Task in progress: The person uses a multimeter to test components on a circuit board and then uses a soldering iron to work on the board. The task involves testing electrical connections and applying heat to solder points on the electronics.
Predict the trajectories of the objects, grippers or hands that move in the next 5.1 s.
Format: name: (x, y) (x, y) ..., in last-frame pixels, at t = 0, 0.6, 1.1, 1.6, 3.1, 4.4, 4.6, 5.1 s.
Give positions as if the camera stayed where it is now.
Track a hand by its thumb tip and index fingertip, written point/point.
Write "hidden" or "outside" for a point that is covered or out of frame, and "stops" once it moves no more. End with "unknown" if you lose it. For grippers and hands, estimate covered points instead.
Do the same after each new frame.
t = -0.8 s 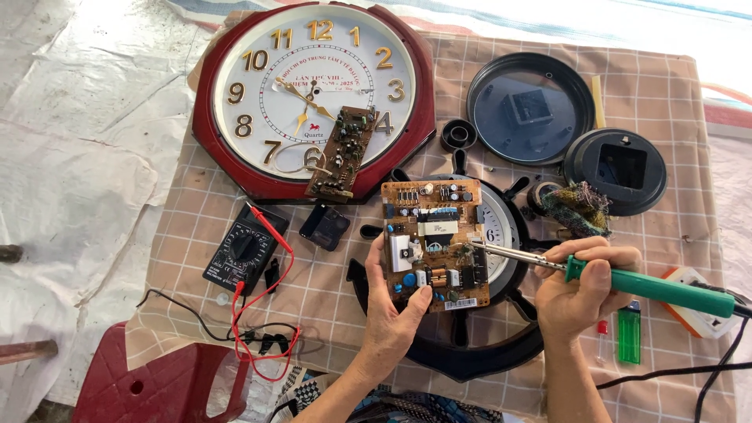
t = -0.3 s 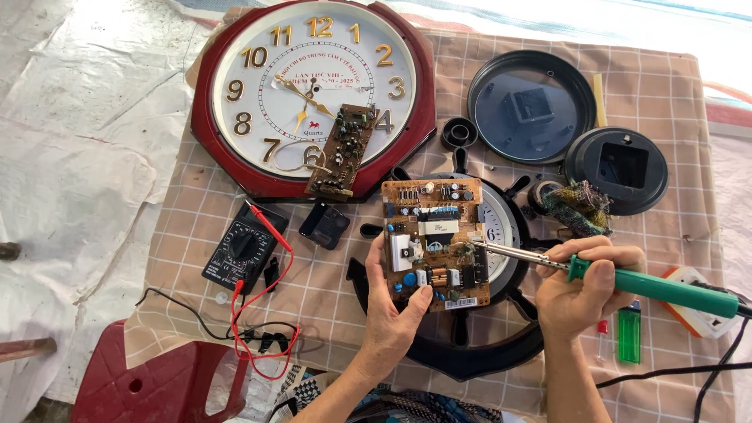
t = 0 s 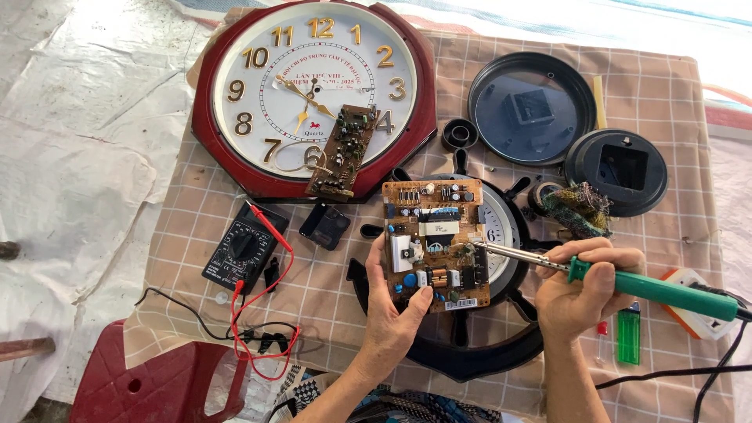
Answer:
green-handled soldering iron: (617, 281) (613, 279) (611, 279) (611, 282) (610, 290) (606, 289) (610, 291) (599, 293)
right hand: (605, 258)/(587, 260) (601, 259)/(583, 258) (598, 259)/(582, 260) (599, 260)/(582, 259) (596, 271)/(583, 267) (594, 272)/(579, 268) (599, 274)/(588, 268) (586, 277)/(577, 270)

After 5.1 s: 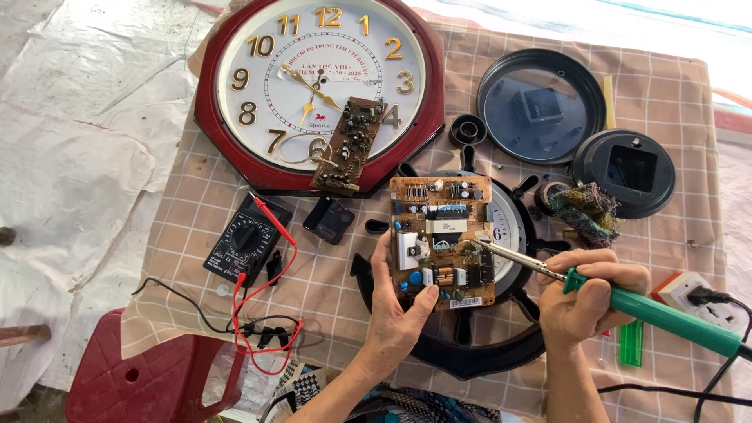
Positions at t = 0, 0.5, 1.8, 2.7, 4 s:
green-handled soldering iron: (612, 296) (610, 298) (617, 269) (620, 270) (611, 292)
large orange-brown circuit board: (442, 242) (442, 244) (442, 244) (443, 244) (431, 255)
right hand: (601, 280)/(590, 273) (595, 280)/(586, 278) (599, 245)/(590, 256) (604, 246)/(595, 260) (597, 267)/(581, 275)

